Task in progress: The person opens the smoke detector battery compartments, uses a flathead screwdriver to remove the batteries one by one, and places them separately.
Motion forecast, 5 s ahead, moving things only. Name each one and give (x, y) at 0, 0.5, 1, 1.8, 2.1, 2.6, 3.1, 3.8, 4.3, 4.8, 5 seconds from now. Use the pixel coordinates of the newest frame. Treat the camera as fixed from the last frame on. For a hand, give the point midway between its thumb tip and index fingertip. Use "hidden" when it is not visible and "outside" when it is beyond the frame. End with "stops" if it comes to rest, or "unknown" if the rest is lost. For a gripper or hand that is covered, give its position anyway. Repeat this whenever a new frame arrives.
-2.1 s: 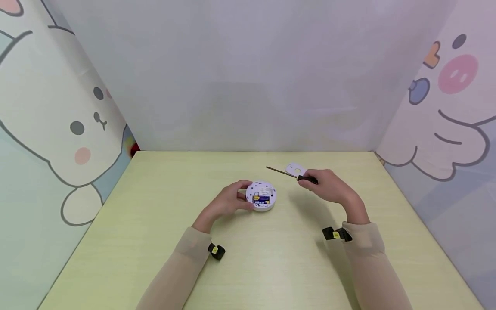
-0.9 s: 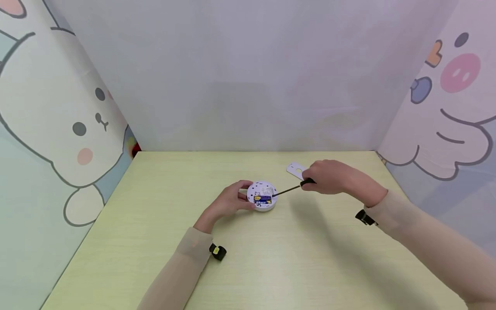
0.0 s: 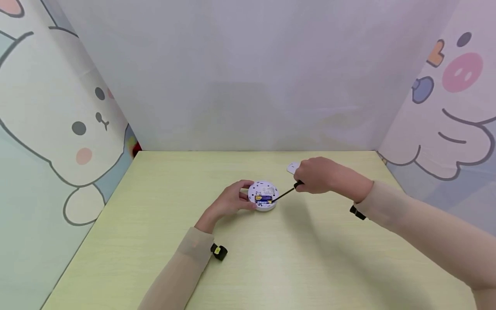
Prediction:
black-handled flathead screwdriver: (291, 189) (284, 188) (286, 188) (292, 189) (295, 190) (298, 191) (299, 195) (299, 198) stops
right hand: (304, 191) (295, 187) (297, 188) (305, 191) (309, 192) (311, 196) (311, 200) (310, 206) stops

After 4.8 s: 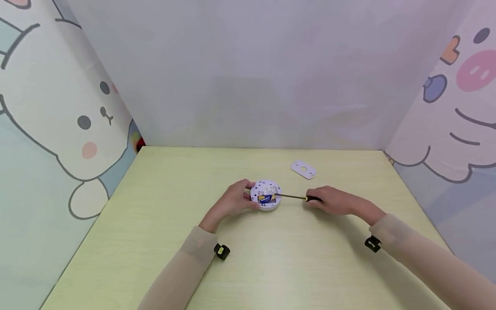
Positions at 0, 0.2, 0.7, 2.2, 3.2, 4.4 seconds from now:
black-handled flathead screwdriver: (302, 198) (303, 199) (305, 200) (302, 171) (298, 172) (298, 173)
right hand: (313, 206) (314, 208) (317, 208) (312, 182) (306, 183) (305, 184)

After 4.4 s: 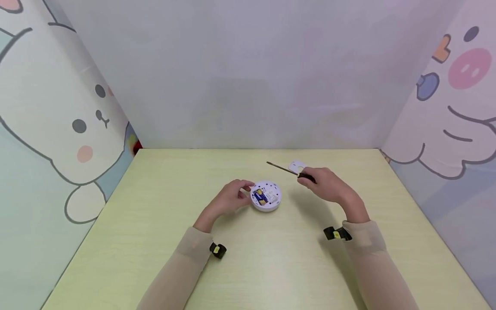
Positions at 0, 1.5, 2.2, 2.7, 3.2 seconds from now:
blue and gold battery: (260, 199) (258, 195) (259, 190) (260, 189) (263, 188)

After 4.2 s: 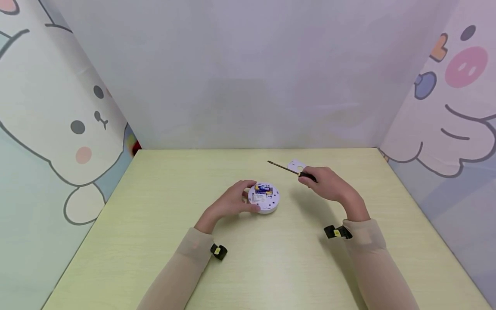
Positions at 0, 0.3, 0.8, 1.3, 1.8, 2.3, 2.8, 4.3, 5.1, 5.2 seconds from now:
black-handled flathead screwdriver: (295, 172) (296, 173) (295, 173) (295, 173) (296, 179) (297, 183) (295, 183) (294, 181) (300, 188) (301, 189)
right hand: (303, 183) (303, 183) (303, 183) (304, 183) (308, 186) (308, 188) (308, 186) (305, 184) (311, 195) (311, 196)

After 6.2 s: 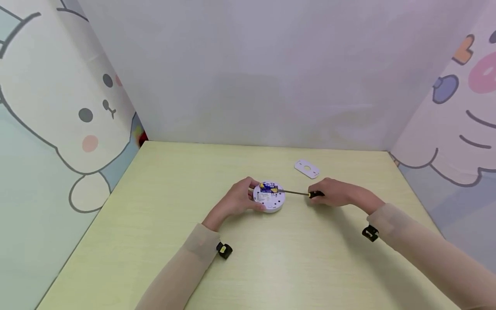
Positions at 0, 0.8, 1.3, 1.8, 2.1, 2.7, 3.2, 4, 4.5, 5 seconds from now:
black-handled flathead screwdriver: (305, 194) (305, 194) (309, 194) (318, 184) (326, 171) (332, 163) (333, 165) (335, 170) stops
right hand: (316, 203) (316, 203) (318, 203) (330, 194) (335, 182) (341, 170) stops

